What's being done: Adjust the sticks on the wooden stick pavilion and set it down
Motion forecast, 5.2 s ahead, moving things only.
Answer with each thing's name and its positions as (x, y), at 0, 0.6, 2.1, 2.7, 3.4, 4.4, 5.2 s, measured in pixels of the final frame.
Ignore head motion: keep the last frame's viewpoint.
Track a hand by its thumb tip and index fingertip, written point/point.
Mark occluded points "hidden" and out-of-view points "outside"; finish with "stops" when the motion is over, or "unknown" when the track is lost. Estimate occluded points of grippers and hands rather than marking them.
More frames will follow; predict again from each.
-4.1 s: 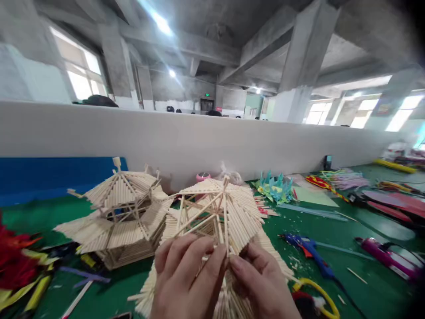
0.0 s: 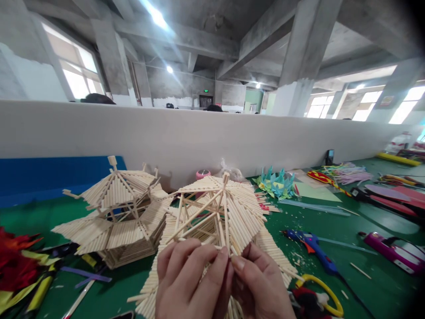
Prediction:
wooden stick pavilion with partly open roof: (218, 241) (219, 245) (219, 242) (218, 243) (219, 243) (231, 246) (228, 243)
left hand: (218, 267)/(226, 254) (218, 268)/(228, 252) (215, 269)/(225, 255) (218, 266)/(228, 256) (220, 264)/(229, 257) (218, 262)/(234, 252) (228, 266)/(235, 258)
right hand: (231, 257)/(237, 267) (248, 255)/(241, 278) (238, 253)/(235, 266) (230, 257)/(231, 261) (244, 253)/(238, 272) (265, 253)/(241, 264) (252, 252)/(247, 276)

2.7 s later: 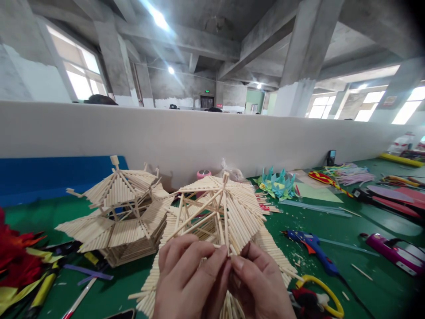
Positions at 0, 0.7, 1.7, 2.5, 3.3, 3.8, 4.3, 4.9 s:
wooden stick pavilion with partly open roof: (218, 241) (219, 241) (230, 244) (227, 241) (222, 245) (220, 246) (218, 242) (217, 241)
left hand: (217, 264)/(227, 255) (219, 262)/(228, 255) (218, 260)/(233, 250) (227, 264)/(234, 256) (218, 266)/(224, 250) (218, 267)/(225, 251) (219, 261)/(229, 253) (219, 261)/(227, 253)
right hand: (229, 255)/(230, 260) (242, 251)/(237, 270) (264, 252)/(240, 262) (251, 250)/(246, 274) (244, 253)/(244, 273) (233, 256)/(232, 263) (228, 254)/(230, 254) (231, 254)/(234, 264)

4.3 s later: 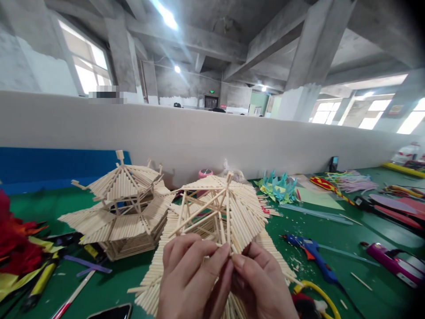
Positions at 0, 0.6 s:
right hand: (229, 253)/(230, 253) (232, 254)/(234, 264)

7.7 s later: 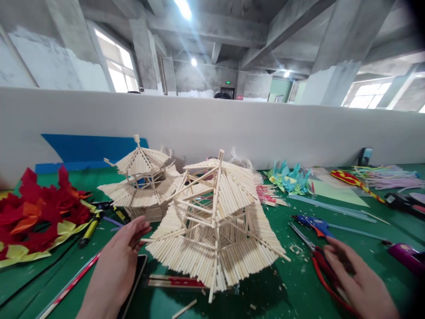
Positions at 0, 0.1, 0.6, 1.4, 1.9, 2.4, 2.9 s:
wooden stick pavilion with partly open roof: (216, 226) (216, 226) (217, 228) (220, 234) (231, 227) stops
short sticks in red wrapper: (177, 282) (177, 282) (177, 282) hidden hidden hidden (184, 301)
right hand: (330, 255)/(326, 243) (314, 253)/(308, 238) (294, 246)/(276, 233) (301, 234)/(282, 223) (300, 219)/(281, 212) (323, 249)/(311, 242) outside

